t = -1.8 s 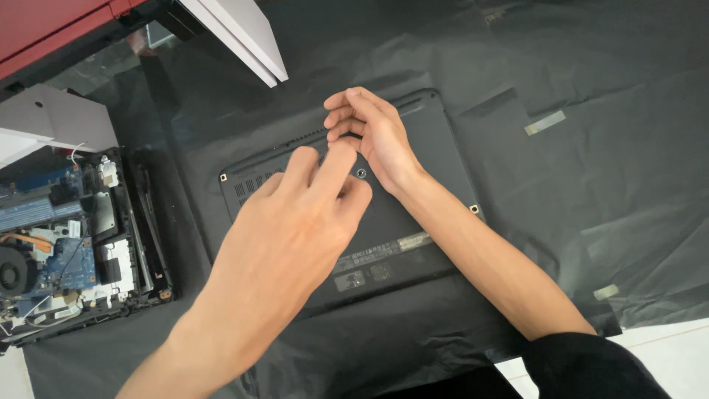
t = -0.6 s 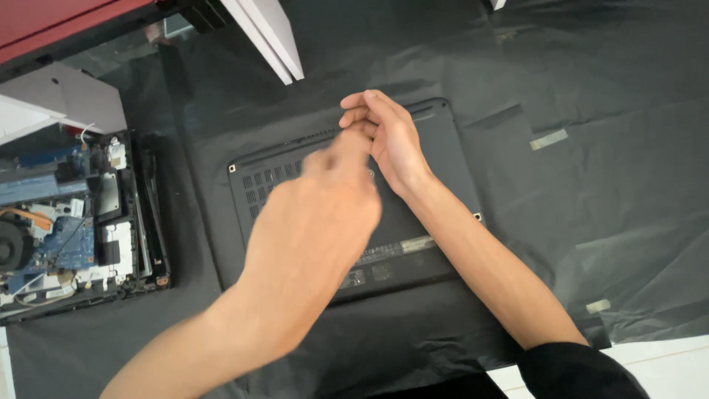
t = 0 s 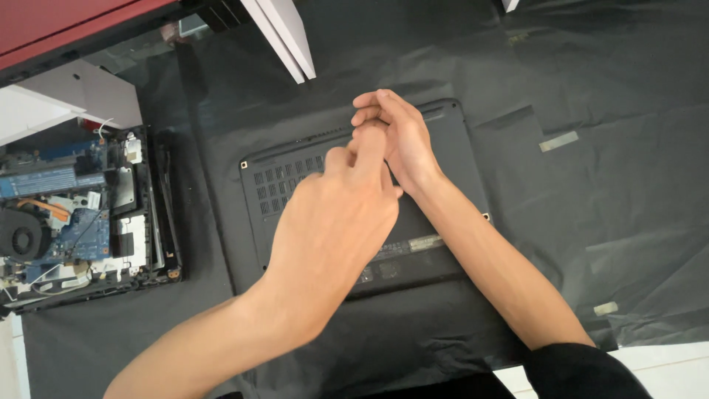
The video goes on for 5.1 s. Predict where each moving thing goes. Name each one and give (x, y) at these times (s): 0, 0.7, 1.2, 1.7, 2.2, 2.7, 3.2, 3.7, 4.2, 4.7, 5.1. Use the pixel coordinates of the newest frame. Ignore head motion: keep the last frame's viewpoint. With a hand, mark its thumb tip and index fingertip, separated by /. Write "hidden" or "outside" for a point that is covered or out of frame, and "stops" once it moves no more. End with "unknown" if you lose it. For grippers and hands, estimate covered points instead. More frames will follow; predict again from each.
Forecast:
black Acer laptop: (366, 203) (366, 203) (366, 203) (366, 203) (366, 203) (366, 203) (366, 203) (352, 219) (358, 220) (380, 216) (383, 225)
black-handled screwdriver: hidden hidden hidden (210, 245) (204, 237) (199, 225) stops
left hand: (372, 193)/(346, 177) (343, 199)/(345, 195) (360, 214)/(358, 217) (214, 268)/(215, 270) (217, 249)/(209, 263) (245, 310)/(231, 289) (238, 344)/(231, 314) (257, 270)/(236, 245) (242, 249)/(230, 233) (248, 250)/(234, 233) (254, 248)/(237, 230)
right hand: (385, 92)/(359, 106) (384, 96)/(361, 109) (384, 101)/(364, 112) (341, 147)/(339, 141) (282, 251)/(265, 202) (329, 319)/(304, 300) (420, 229)/(429, 183) (434, 220)/(437, 180) (478, 214)/(473, 165) (497, 202)/(476, 177) (501, 247)/(483, 208)

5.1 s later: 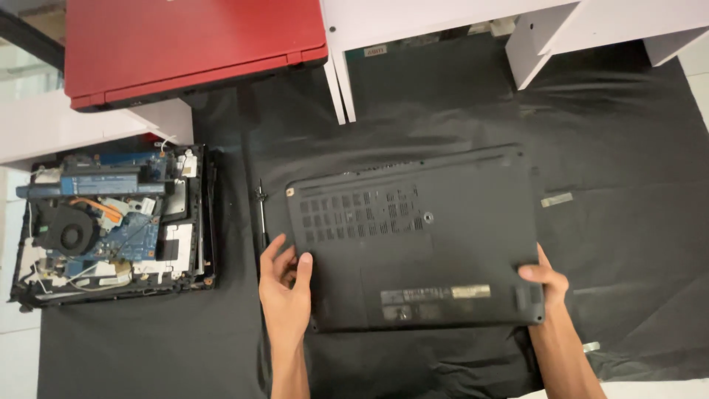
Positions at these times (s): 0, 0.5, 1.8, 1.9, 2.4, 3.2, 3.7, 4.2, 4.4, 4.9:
black Acer laptop: (414, 244) (452, 284) (424, 249) (423, 247) (421, 241) (473, 45) (433, 16) (407, 19) stops
left hand: (306, 256)/(288, 239) (312, 305)/(275, 275) (328, 302)/(305, 270) (325, 302)/(302, 270) (308, 299)/(298, 270) (339, 147)/(293, 78) (337, 136)/(280, 63) (333, 129)/(277, 72) (329, 130)/(277, 77) (323, 112)/(276, 83)
right hand: (529, 270)/(509, 233) (574, 299)/(554, 252) (553, 259)/(538, 213) (547, 269)/(529, 224) (544, 271)/(540, 211) (682, 57)/(654, 20) outside outside outside outside

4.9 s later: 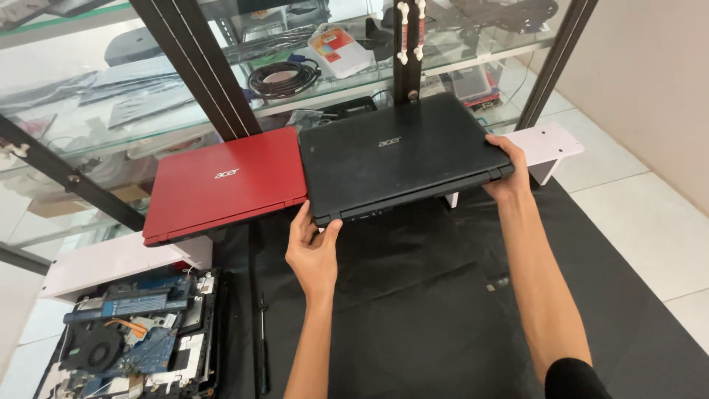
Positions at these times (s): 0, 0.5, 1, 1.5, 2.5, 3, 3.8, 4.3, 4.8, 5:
black Acer laptop: (399, 157) (399, 151) (399, 150) (399, 149) (261, 206) stops
left hand: (338, 220)/(308, 201) (337, 216)/(312, 208) (335, 216)/(311, 208) (337, 214)/(312, 207) (303, 264)/(312, 281) (202, 364)/(202, 360) (76, 336)/(66, 336) (87, 331)/(72, 330) (110, 302)/(99, 296) (111, 306)/(102, 299)
right hand: (493, 136)/(484, 137) (491, 131)/(475, 124) (490, 133)/(475, 121) (495, 132)/(479, 125) (557, 200)/(532, 212) (323, 298)/(316, 286) (238, 308)/(253, 285) (233, 302)/(249, 270) (212, 285)/(229, 256) (215, 282)/(230, 255)

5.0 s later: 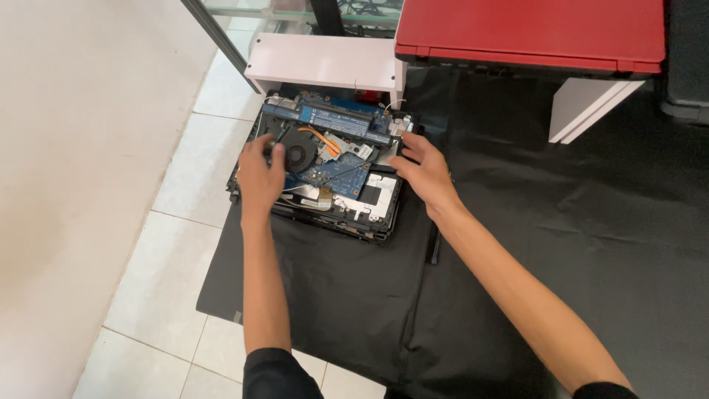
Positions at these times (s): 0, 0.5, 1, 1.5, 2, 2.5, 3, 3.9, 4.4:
blue motherboard with fan and battery: (326, 146) (328, 149) (329, 149) (329, 149) (328, 150) (327, 154) (332, 169) (439, 259) (488, 276)
left hand: (281, 147)/(271, 136) (260, 152)/(255, 149) (256, 156)/(252, 158) (251, 157)/(249, 156) (257, 157)/(248, 159) (253, 164)/(250, 163) (251, 180)/(248, 177) (352, 264)/(348, 257) (381, 280)/(374, 272)
right hand: (390, 160)/(405, 133) (405, 168)/(415, 146) (401, 167)/(409, 143) (402, 157)/(407, 144) (400, 162)/(404, 149) (400, 158)/(405, 148) (410, 182)/(411, 170) (537, 279)/(531, 256) (582, 304)/(573, 272)

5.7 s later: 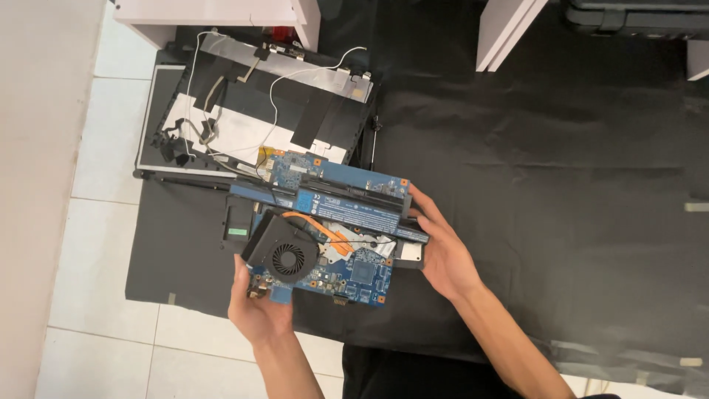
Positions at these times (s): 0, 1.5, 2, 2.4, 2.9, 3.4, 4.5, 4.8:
blue motherboard with fan and battery: (327, 233) (317, 215) (320, 216) (276, 200) (276, 187) (279, 196) (558, 133) (562, 99)
laptop screen cover with foil and wires: (266, 109) (266, 109) (266, 109) (266, 109) (278, 109) (289, 116) stops
left hand: (240, 269)/(246, 240) (271, 247)/(254, 228) (265, 248)/(254, 227) (231, 239)/(234, 220) (231, 230)/(224, 215) (229, 242)/(229, 221) (434, 144)/(448, 148) (450, 121)/(459, 133)
right hand: (421, 218)/(405, 187) (414, 181)/(399, 174) (379, 142)/(363, 150) (429, 135)/(409, 152) (407, 179)/(383, 195) (427, 220)/(415, 196) (680, 122)/(649, 103) (673, 76)/(640, 67)

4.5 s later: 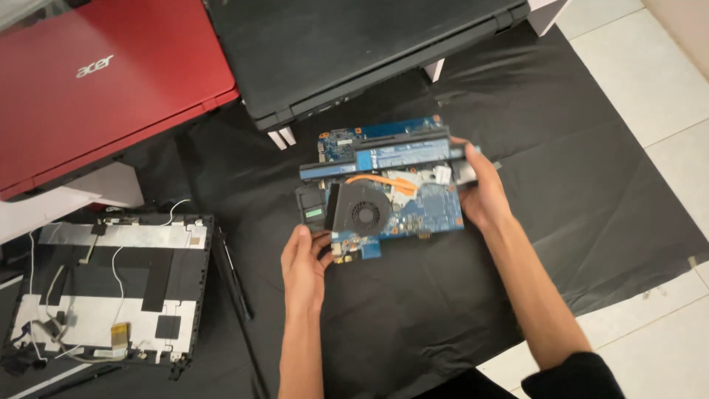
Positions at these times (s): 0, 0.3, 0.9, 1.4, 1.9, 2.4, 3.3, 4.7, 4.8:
black Acer laptop: (363, 39) (363, 39) (363, 39) (363, 39) (363, 39) (363, 39) (363, 39) (435, 3) (435, 3)
blue motherboard with fan and battery: (388, 186) (387, 155) (407, 131) (409, 119) (414, 106) (417, 101) stops
left hand: (301, 228)/(317, 226) (312, 203)/(327, 208) (337, 185)/(342, 197) (344, 175)/(332, 182) (346, 156)/(334, 162) (350, 145)/(334, 149) (347, 138)/(339, 155) (315, 88)/(337, 100) (316, 89)/(337, 99)
right hand: (471, 147)/(449, 139) (454, 117)/(436, 116) (451, 112)/(467, 97) (463, 128)/(471, 94) (465, 117)/(479, 100) (464, 107)/(475, 97) (498, 88)/(500, 97) (556, 37)/(573, 10) (556, 34)/(575, 6)

